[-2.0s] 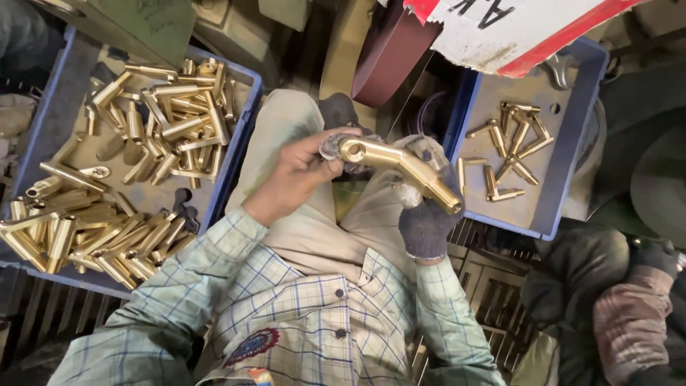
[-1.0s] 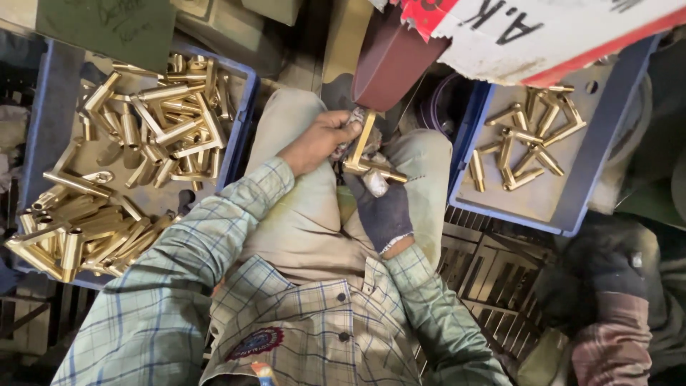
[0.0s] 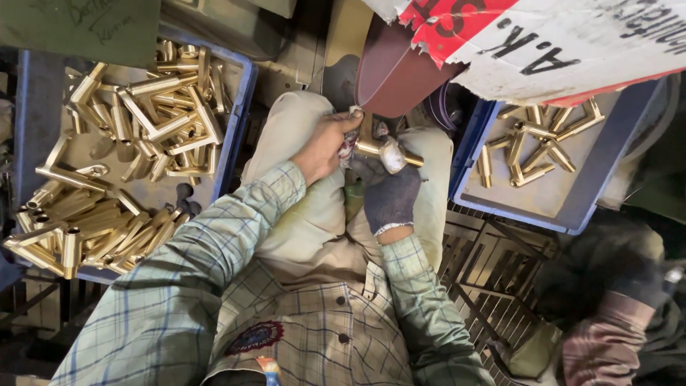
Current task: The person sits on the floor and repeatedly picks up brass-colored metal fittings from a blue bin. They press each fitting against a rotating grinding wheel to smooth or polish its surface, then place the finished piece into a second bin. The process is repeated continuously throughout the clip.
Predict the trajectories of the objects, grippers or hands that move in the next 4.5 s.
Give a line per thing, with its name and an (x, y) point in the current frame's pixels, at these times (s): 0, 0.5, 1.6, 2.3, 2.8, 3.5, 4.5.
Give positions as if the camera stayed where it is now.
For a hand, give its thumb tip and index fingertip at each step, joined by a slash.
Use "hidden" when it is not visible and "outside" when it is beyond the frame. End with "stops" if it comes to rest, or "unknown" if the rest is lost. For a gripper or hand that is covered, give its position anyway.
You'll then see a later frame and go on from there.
L-shaped brass fitting: (371, 148) (373, 130) (366, 213) (373, 194) (371, 158) (375, 119) (304, 210)
dirty crumpled rag: (348, 139) (350, 140) (339, 181) (353, 168) (350, 152) (356, 134) (285, 173)
left hand: (360, 113)/(371, 119) (357, 110)/(369, 112) (352, 169)/(365, 170) (366, 153)/(379, 155) (361, 126)/(374, 130) (354, 107)/(368, 105) (300, 183)/(306, 165)
right hand: (392, 148)/(382, 137) (397, 131)/(384, 122) (402, 222)/(385, 204) (407, 208)/(392, 188) (407, 168)/(392, 153) (368, 135)/(379, 114) (322, 241)/(312, 221)

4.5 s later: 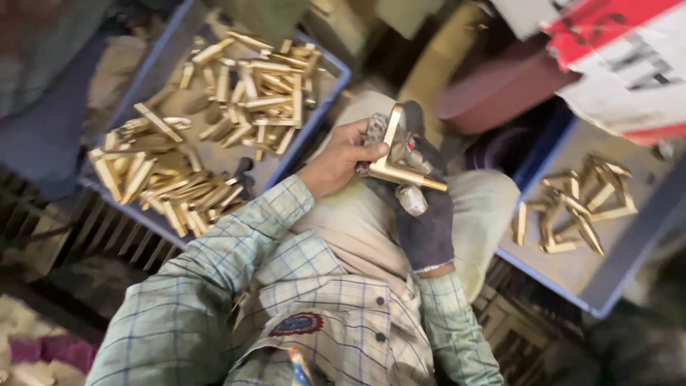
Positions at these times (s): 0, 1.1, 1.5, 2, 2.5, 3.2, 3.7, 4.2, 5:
L-shaped brass fitting: (516, 213) (516, 213) (507, 215) (520, 214) (506, 217) (440, 190) (454, 155) (440, 145) (429, 140)
dirty crumpled rag: (375, 134) (384, 117) (395, 113) (392, 115) (454, 167) (398, 169) (414, 140) (412, 129) (404, 133)
left hand: (386, 145)/(394, 134) (385, 101)/(391, 99) (394, 97)/(403, 96) (394, 98)/(402, 98) (454, 186)/(461, 156) (415, 167)/(410, 167) (420, 154)/(423, 128) (419, 129)/(418, 120) (413, 107)/(411, 123)
right hand: (397, 194)/(400, 170) (537, 212)/(534, 200) (510, 225)/(525, 219) (517, 220)/(526, 220) (511, 257)/(497, 236) (439, 197)/(460, 184) (457, 161)/(465, 148) (452, 147)/(459, 140) (450, 156)/(455, 144)

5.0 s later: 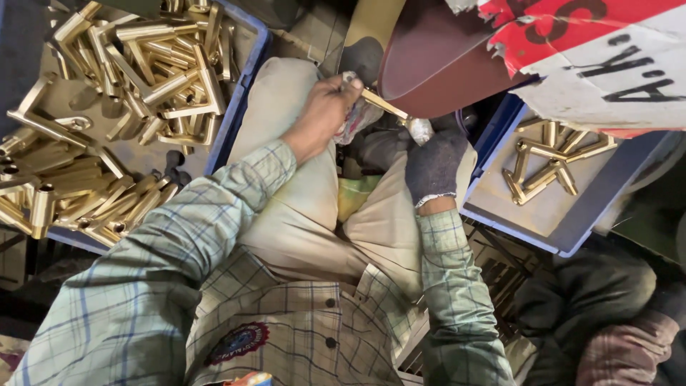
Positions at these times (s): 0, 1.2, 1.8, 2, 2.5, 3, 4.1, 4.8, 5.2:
L-shaped brass fitting: (390, 108) (426, 191) (418, 136) (418, 128) (424, 130) (413, 124) hidden (388, 115) (385, 108)
dirty crumpled rag: (355, 113) (356, 180) (373, 129) (373, 125) (375, 125) (368, 129) (358, 123) (357, 126) (354, 114)
left hand: (360, 79)/(362, 99) (358, 184)/(376, 160) (382, 120)/(390, 113) (380, 111)/(386, 111) (382, 114)/(392, 109) (379, 105)/(383, 110) (367, 100)/(370, 109) (363, 105)/(367, 112) (360, 93)/(364, 100)
right hand: (412, 133)/(416, 117) (408, 198)/(428, 180) (415, 149)/(433, 131) (408, 151)/(420, 135) (412, 145)/(432, 127) (402, 146)/(409, 142) (397, 141)/(407, 118) (407, 135)/(415, 115) (403, 133)/(405, 126)

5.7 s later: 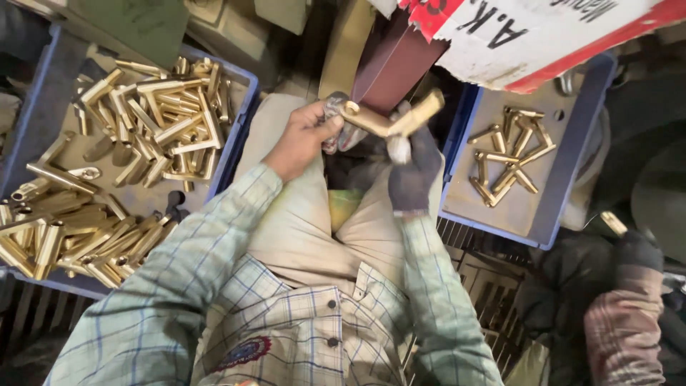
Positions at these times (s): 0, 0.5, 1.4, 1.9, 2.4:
L-shaped brass fitting: (390, 127) (394, 198) (366, 120) (369, 113) (360, 124)
dirty crumpled rag: (341, 124) (342, 173) (334, 125) (337, 122) (332, 132)
left hand: (341, 119)/(351, 113) (340, 168)/(362, 156) (332, 111)/(339, 115) (337, 106)/(344, 110) (333, 108)/(338, 118)
right hand: (399, 131)/(406, 111) (387, 216)/(418, 186) (385, 133)/(387, 121) (387, 120)/(388, 110) (381, 139)/(379, 126)

